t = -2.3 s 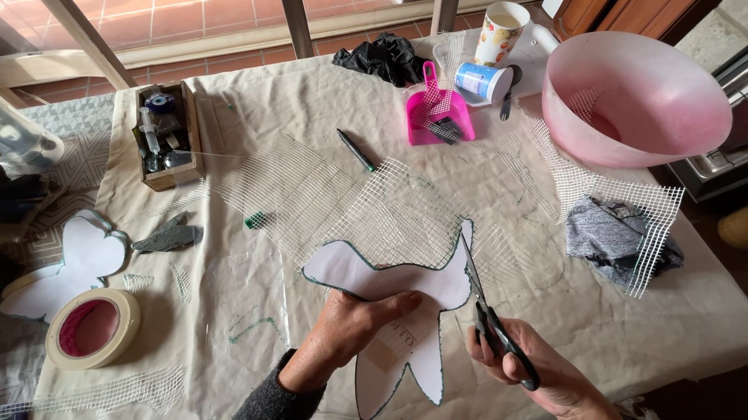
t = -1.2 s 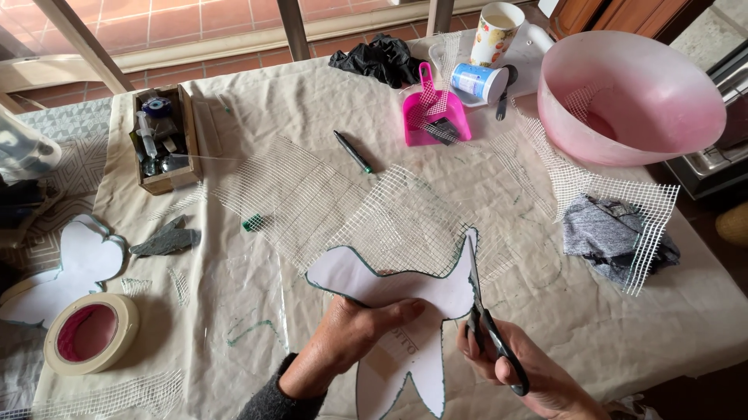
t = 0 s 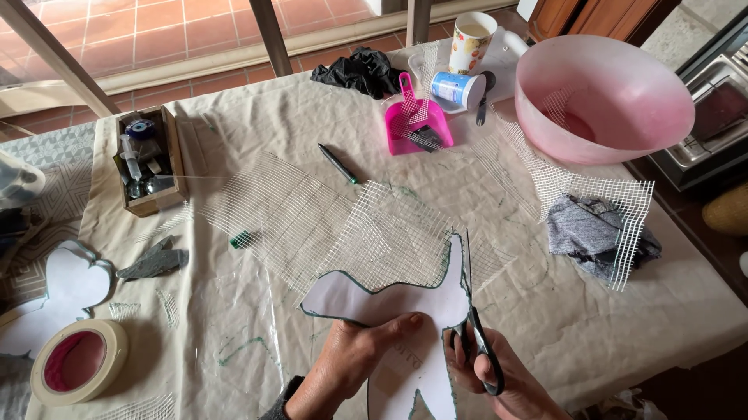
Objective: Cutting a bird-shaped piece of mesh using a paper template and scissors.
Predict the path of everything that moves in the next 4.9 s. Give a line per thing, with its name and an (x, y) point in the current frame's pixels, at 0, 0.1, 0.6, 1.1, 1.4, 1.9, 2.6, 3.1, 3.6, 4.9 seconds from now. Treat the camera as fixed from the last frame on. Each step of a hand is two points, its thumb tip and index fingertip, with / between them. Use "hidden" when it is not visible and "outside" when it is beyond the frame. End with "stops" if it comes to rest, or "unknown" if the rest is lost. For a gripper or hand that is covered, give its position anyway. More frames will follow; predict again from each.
black-handled scissors: (471, 310) (471, 310) (475, 309) (476, 307) (476, 305) (485, 306) (480, 300) (493, 293) (486, 286) (474, 281)
paper bird template with mesh: (404, 309) (405, 309) (406, 312) (406, 312) (406, 312) (407, 319) (405, 319) (409, 328) (391, 325) (356, 257)
left hand: (413, 320)/(416, 309) (414, 320)/(415, 306) (417, 323)/(418, 306) (418, 325)/(416, 306) (419, 325)/(418, 309) (422, 335)/(422, 313) (418, 333)/(421, 314) (417, 348)/(422, 328) (405, 340)/(410, 322) (373, 281)/(384, 272)
right hand: (489, 361)/(469, 363) (489, 359)/(469, 362) (495, 358)/(461, 361) (487, 360)/(472, 361) (485, 358)/(465, 358) (500, 358)/(478, 359) (484, 344)/(471, 349) (510, 341)/(464, 340) (509, 334)/(489, 349) (412, 283)/(431, 269)

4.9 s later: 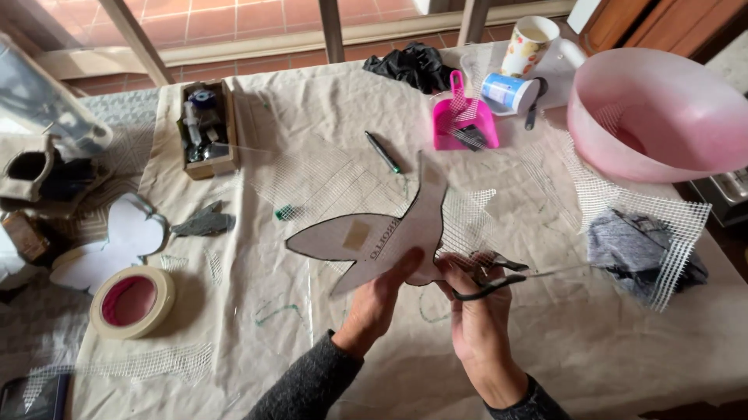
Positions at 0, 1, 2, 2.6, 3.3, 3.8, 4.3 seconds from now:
black-handled scissors: (514, 274) (549, 264) (573, 257) (581, 250) (447, 326) (452, 288) (454, 292)
paper bird template with mesh: (400, 239) (409, 224) (406, 228) (409, 227) (358, 219) (363, 221) (367, 220)
left hand: (413, 264)/(422, 259) (405, 258)/(411, 249) (415, 264)/(415, 260) (414, 258)/(421, 252) (392, 243)/(400, 232) (402, 248)/(407, 245) (404, 248)/(410, 243)
right hand: (453, 269)/(471, 259) (480, 257)/(506, 246) (492, 248)/(521, 236) (497, 249)/(522, 232) (461, 366)/(411, 351) (460, 337)/(444, 337) (461, 345)/(443, 336)

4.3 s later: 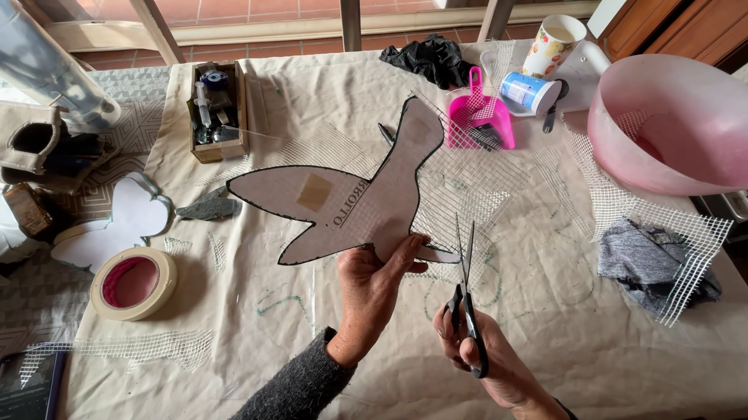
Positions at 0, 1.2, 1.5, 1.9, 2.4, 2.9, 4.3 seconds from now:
black-handled scissors: (464, 291) (467, 294) (471, 302) (476, 306) (477, 305) (480, 305) (470, 308)
paper bird template with mesh: (379, 211) (383, 212) (393, 203) (403, 206) (403, 206) (407, 210) (419, 223)
left hand: (416, 242)/(422, 237) (418, 244)/(423, 237) (419, 242)/(423, 245) (425, 270)/(411, 266) (426, 274)/(426, 260) (428, 276)/(426, 251) (440, 295)/(441, 276)
right hand: (470, 345)/(449, 334) (466, 354)/(465, 348) (478, 357)/(479, 352) (504, 360)/(504, 347) (494, 363)/(505, 347) (505, 362)/(513, 350) (478, 356)/(491, 340)

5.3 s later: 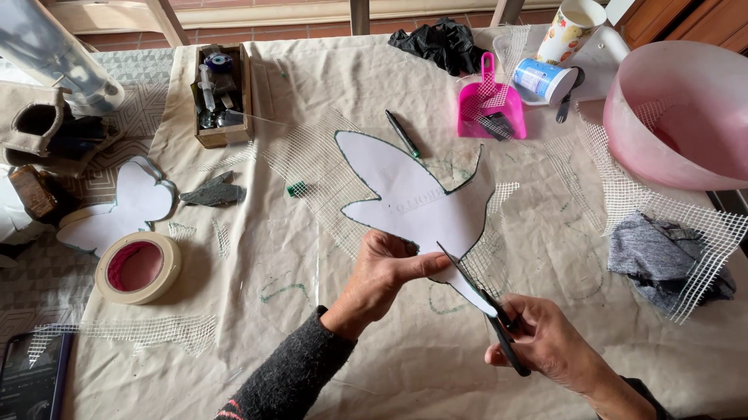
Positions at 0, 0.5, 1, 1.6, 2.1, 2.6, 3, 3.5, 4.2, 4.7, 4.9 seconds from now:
black-handled scissors: (485, 301) (483, 293) (481, 298) (476, 298) (489, 302) (510, 325) (517, 311) (513, 308) (505, 312) (503, 298) (503, 303)
paper bird template with mesh: (432, 217) (432, 217) (438, 226) (438, 229) (449, 221) (449, 285) (446, 282) (451, 279) (448, 281) (449, 266) (449, 265)
left hand: (443, 260)/(441, 255) (448, 258)/(449, 243) (457, 264)/(458, 255) (462, 271)/(461, 265) (451, 262)/(452, 249) (430, 283)/(404, 187) (434, 277)/(439, 252) (433, 277)/(444, 242) (441, 276)/(448, 260) (442, 264)/(434, 233) (441, 264)/(436, 233)
right hand: (487, 353)/(509, 338) (478, 347)/(495, 325) (488, 351)/(483, 333) (485, 355)/(456, 336) (501, 352)/(468, 323) (531, 387)/(533, 354) (537, 375)/(539, 341) (541, 369)/(532, 361) (517, 370)/(530, 356) (534, 346)/(510, 347) (529, 351)/(515, 350)

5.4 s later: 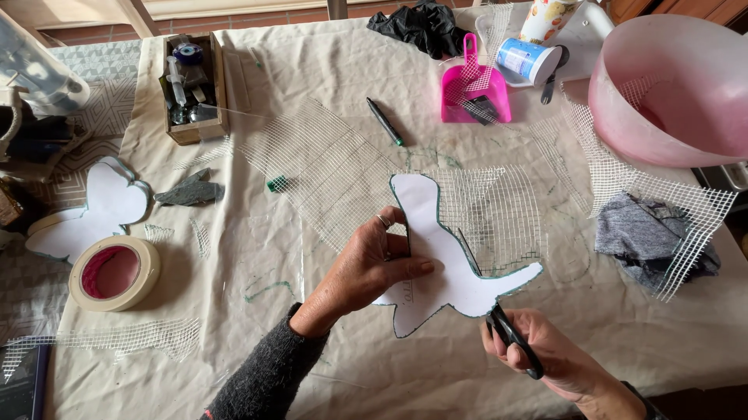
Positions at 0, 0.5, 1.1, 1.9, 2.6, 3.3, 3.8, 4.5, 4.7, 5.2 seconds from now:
black-handled scissors: (491, 301) (491, 303) (491, 303) (485, 310) (486, 313) (480, 308) (475, 309) (476, 317) stops
paper bird template with mesh: (435, 265) (436, 268) (437, 268) (438, 292) (437, 300) (438, 303) (441, 304) (440, 312) (439, 312) (429, 317)
left hand: (427, 264)/(418, 230) (429, 266)/(420, 231) (431, 268)/(423, 231) (439, 270)/(437, 243) (438, 276)/(436, 233) (443, 275)/(436, 229) (447, 284)/(445, 270) (450, 287)/(449, 240) (449, 287)/(449, 239) (439, 282)/(444, 238)
right hand: (516, 358)/(510, 354) (513, 361)/(509, 356) (494, 360)/(509, 358) (505, 362)/(485, 336) (501, 361)/(493, 325) (488, 362)/(483, 321) (490, 371)/(492, 345) (489, 373)/(469, 348) (483, 377)/(468, 352) (506, 371)/(470, 342)

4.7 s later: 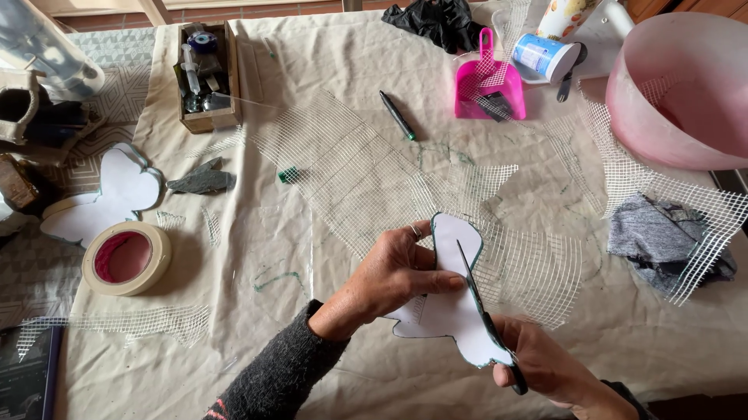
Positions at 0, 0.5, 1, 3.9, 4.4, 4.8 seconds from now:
black-handled scissors: (483, 313) (479, 316) (472, 295) (482, 287) (481, 286) (484, 279)
paper bird template with mesh: (449, 306) (438, 310) (443, 318) (465, 336) (463, 336) (456, 328)
left hand: (459, 280)/(460, 233) (450, 275)/(455, 231) (443, 243)/(447, 243) (470, 270)/(457, 266) (470, 271)/(461, 260) (462, 268)/(451, 265)
right hand: (490, 372)/(475, 347) (514, 366)/(477, 338) outside/(464, 375) (461, 397)/(449, 383) (462, 323)/(453, 316) (468, 316)/(458, 312)

